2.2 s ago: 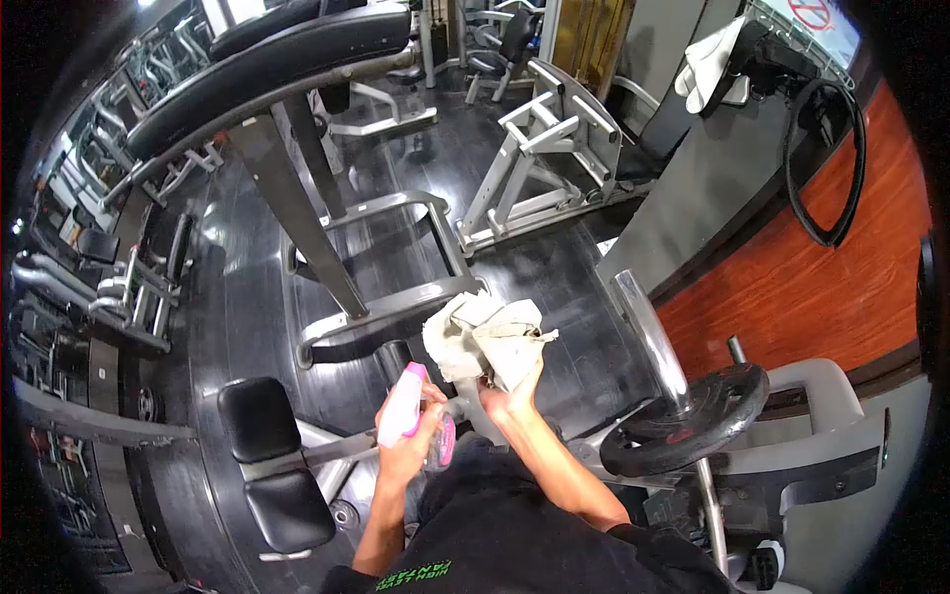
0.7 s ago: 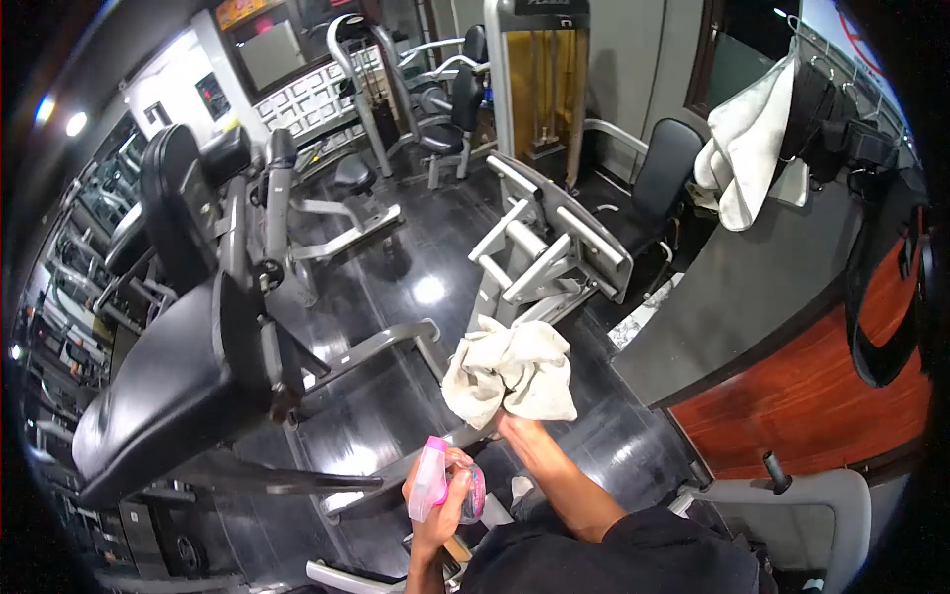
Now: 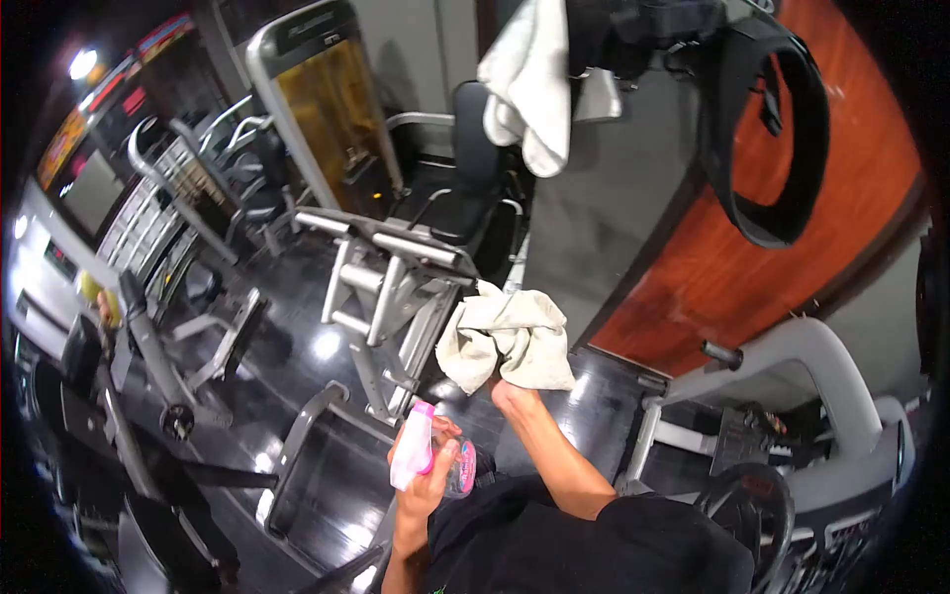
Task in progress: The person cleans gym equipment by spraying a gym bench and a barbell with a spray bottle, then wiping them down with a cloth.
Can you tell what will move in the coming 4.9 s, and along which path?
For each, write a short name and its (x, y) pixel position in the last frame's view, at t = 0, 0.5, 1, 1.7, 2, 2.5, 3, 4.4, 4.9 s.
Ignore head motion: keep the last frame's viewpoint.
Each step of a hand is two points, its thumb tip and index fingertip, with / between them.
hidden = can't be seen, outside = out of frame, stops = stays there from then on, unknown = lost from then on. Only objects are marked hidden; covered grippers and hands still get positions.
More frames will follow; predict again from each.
pink and white spray bottle: (427, 451) (509, 359) (646, 339) (750, 354) (778, 359) (800, 367) (805, 358) (750, 302) (739, 301)
off-white cleaning cloth: (505, 339) (635, 316) (672, 381) (722, 435) (759, 437) (797, 464) (862, 425) (777, 326) (788, 324)
left hand: (453, 442)/(444, 428) (536, 363)/(532, 346) (660, 356)/(668, 332) (758, 369)/(759, 366) (782, 377)/(785, 375) (804, 383)/(805, 382) (810, 373)/(815, 373) (758, 315)/(768, 306) (745, 313)/(752, 308)
right hand: (528, 320)/(507, 299) (647, 308)/(648, 293) (677, 377)/(671, 360) (732, 441)/(733, 434) (763, 435)/(769, 446) (797, 440)/(814, 450) (848, 410)/(864, 408) (764, 335)/(768, 330) (776, 336)/(778, 328)

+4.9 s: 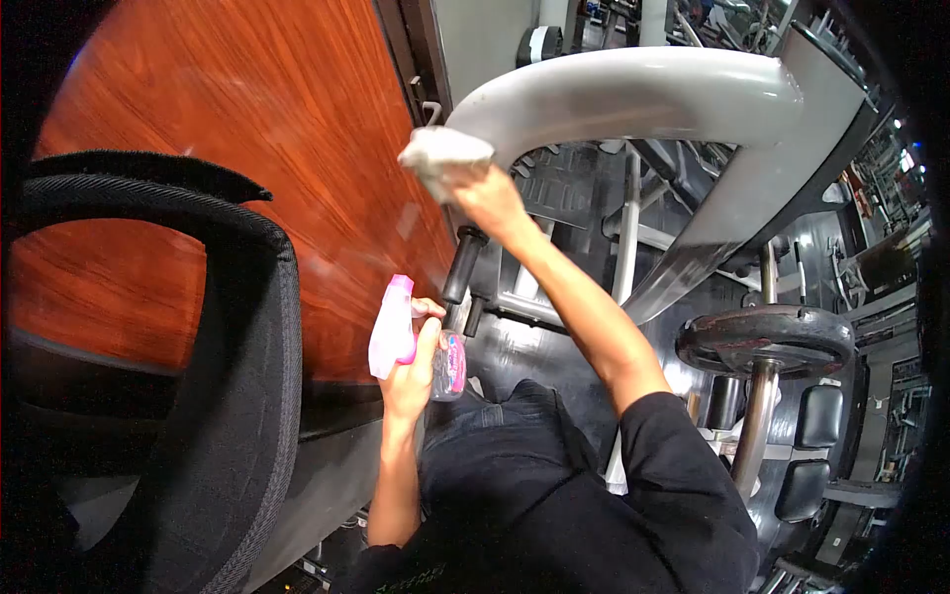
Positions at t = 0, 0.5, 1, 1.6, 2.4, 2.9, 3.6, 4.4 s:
pink and white spray bottle: (410, 339) (410, 355) (405, 360) (428, 352) (521, 320) (528, 319) (548, 330) (700, 502)
off-white cleaning cloth: (444, 157) (457, 251) (451, 284) (473, 356) (815, 156) (749, 242) (594, 278) (637, 507)
left hand: (434, 322)/(424, 305) (434, 341)/(419, 309) (430, 346)/(420, 325) (458, 339)/(440, 292) (561, 317)/(556, 291) (562, 318)/(558, 297) (583, 330)/(583, 305) (687, 531)/(722, 510)
right hand: (461, 188)/(447, 180) (472, 238)/(462, 222) (475, 277)/(460, 264) (484, 345)/(478, 330) (774, 166)/(805, 142) (730, 225)/(747, 231) (620, 289)/(620, 279) (653, 522)/(654, 498)

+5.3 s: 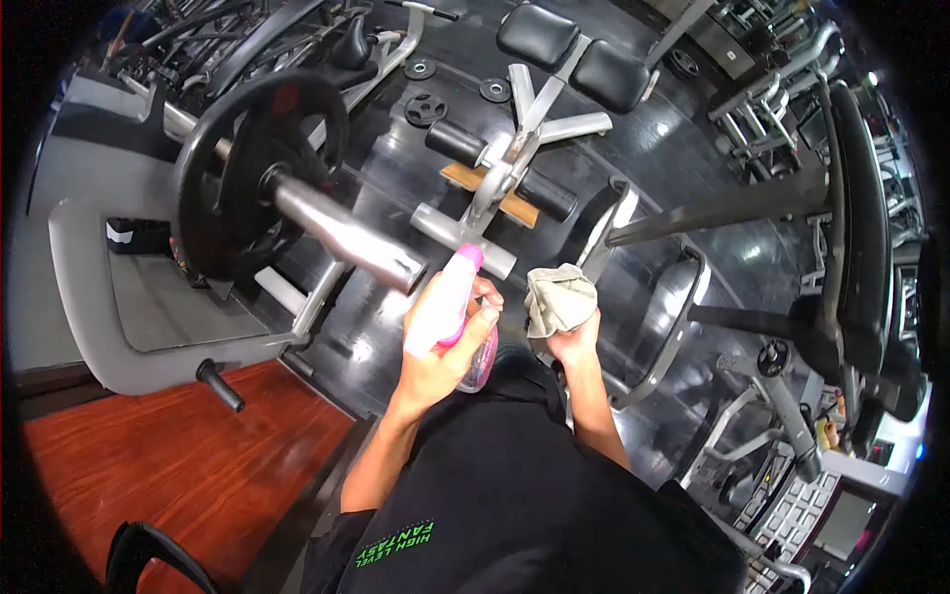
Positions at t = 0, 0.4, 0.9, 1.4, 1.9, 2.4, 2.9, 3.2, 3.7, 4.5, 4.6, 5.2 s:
pink and white spray bottle: (453, 312) (476, 205) (413, 143) (344, 140) (312, 124) outside (267, 9) (241, 31) (203, 61) (205, 38) (202, 36) (154, 54)
off-white cleaning cloth: (560, 298) (575, 193) (464, 128) (380, 78) (284, 43) (226, 71) (179, 79) (168, 115) (147, 110) (143, 99) (142, 100) (137, 116)
left hand: (494, 313)/(488, 288) (508, 195)/(494, 179) (442, 128)/(426, 121) (369, 111)/(343, 108) (333, 85)/(299, 95) outside (270, 1)/(256, 11) (245, 21)/(231, 33) (204, 51)/(196, 64) (202, 35)/(197, 46) (199, 34)/(193, 45) (154, 51)/(150, 63)
right hand: (580, 285)/(562, 272) (589, 174)/(569, 168) (474, 100)/(450, 109) (381, 50)/(362, 67) (259, 73)/(241, 68) (215, 71)/(204, 88) (182, 69)/(170, 79) (178, 115)/(162, 124) (157, 102)/(143, 106) (151, 84)/(138, 96) (150, 85)/(137, 97) (136, 114)/(130, 121)

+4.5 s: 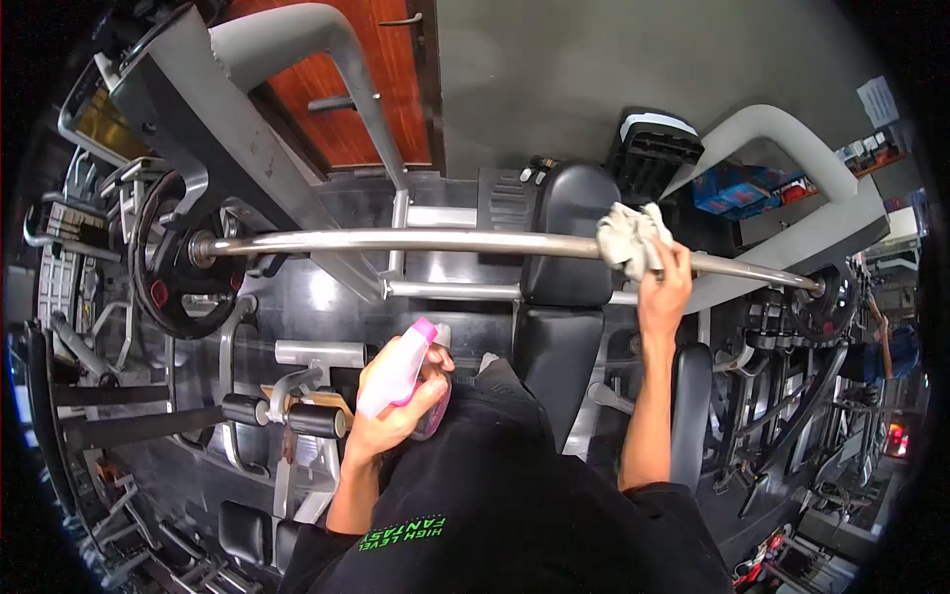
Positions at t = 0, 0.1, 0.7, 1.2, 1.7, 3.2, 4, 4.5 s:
pink and white spray bottle: (404, 374) (413, 377) (397, 266) (528, 133) (551, 165) (549, 164) (542, 159) (527, 140)
off-white cleaning cloth: (634, 239) (642, 239) (618, 212) (615, 213) (603, 218) (567, 193) (551, 144) (582, 166)
left hand: (445, 385)/(436, 358) (456, 386)/(446, 358) (461, 281)/(441, 250) (547, 154)/(546, 133) (564, 180)/(552, 176) (556, 174)/(551, 169) (549, 170)/(546, 165) (540, 149)/(532, 144)
right hand: (653, 273)/(651, 237) (660, 271)/(660, 235) (619, 210)/(635, 197) (619, 212)/(632, 200) (606, 223)/(616, 213) (576, 214)/(564, 209) (555, 170)/(550, 163) (514, 220)/(514, 219)

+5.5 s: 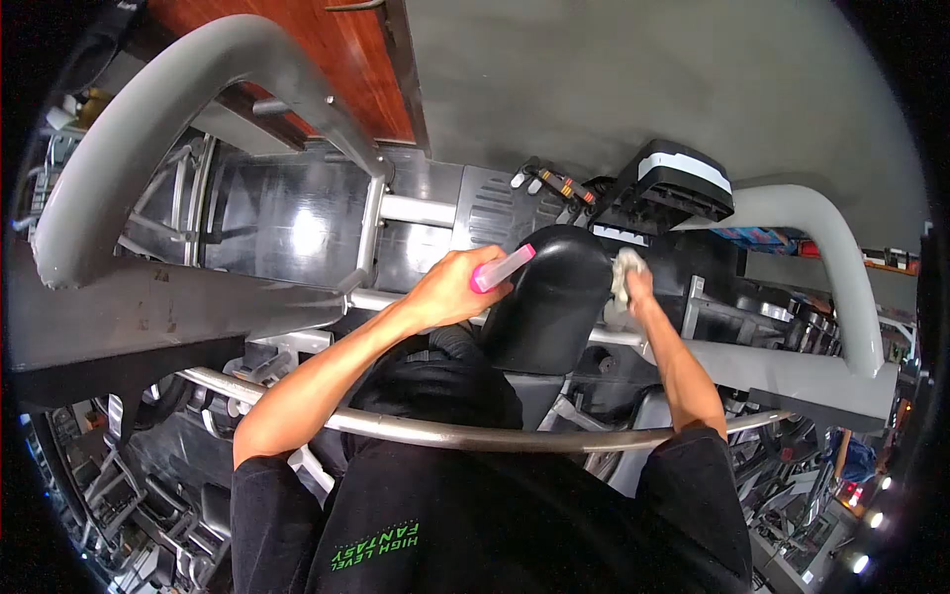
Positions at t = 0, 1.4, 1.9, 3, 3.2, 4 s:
off-white cleaning cloth: (625, 278) (561, 341) (573, 262) (526, 282) (546, 247) (511, 260)
left hand: (506, 290)/(505, 274) (503, 303)/(502, 285) (498, 300)/(494, 284) (492, 287)/(485, 271) stops
right hand: (621, 264)/(615, 258) (563, 333)/(561, 310) (564, 294)/(560, 268) (529, 296)/(526, 269) (542, 272)/(528, 252) (524, 284)/(512, 263)

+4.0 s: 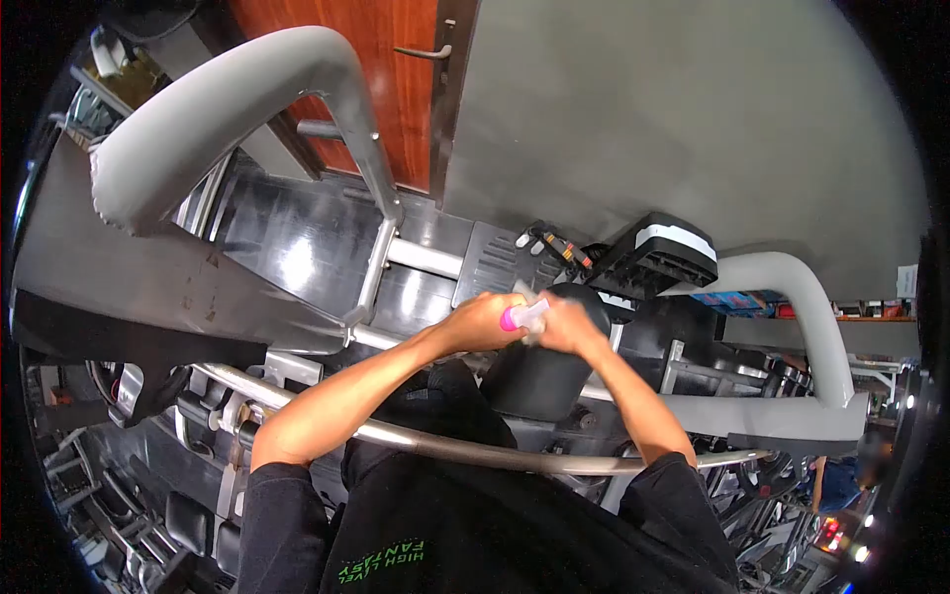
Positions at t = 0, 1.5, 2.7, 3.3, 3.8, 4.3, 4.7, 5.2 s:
pink and white spray bottle: (522, 315) (546, 373) (293, 521) (323, 507) (356, 491) (428, 497) (448, 504) (455, 491)
off-white cleaning cloth: (530, 309) (544, 379) (588, 358) (525, 545) (499, 545) (510, 543) (522, 557) (519, 510)
left hand: (525, 331)/(519, 317) (561, 411)/(563, 381) (325, 536)/(318, 522) (339, 523)/(336, 511) (368, 505)/(368, 494) (443, 506)/(438, 500) (463, 507)/(458, 504) (468, 496)/(467, 489)
right hand: (540, 331)/(530, 312) (556, 376)/(535, 362) (589, 383)/(615, 353) (537, 553)/(556, 539) (513, 553)/(526, 541) (521, 551)/(532, 539) (531, 562)/(540, 551) (531, 518)/(539, 507)

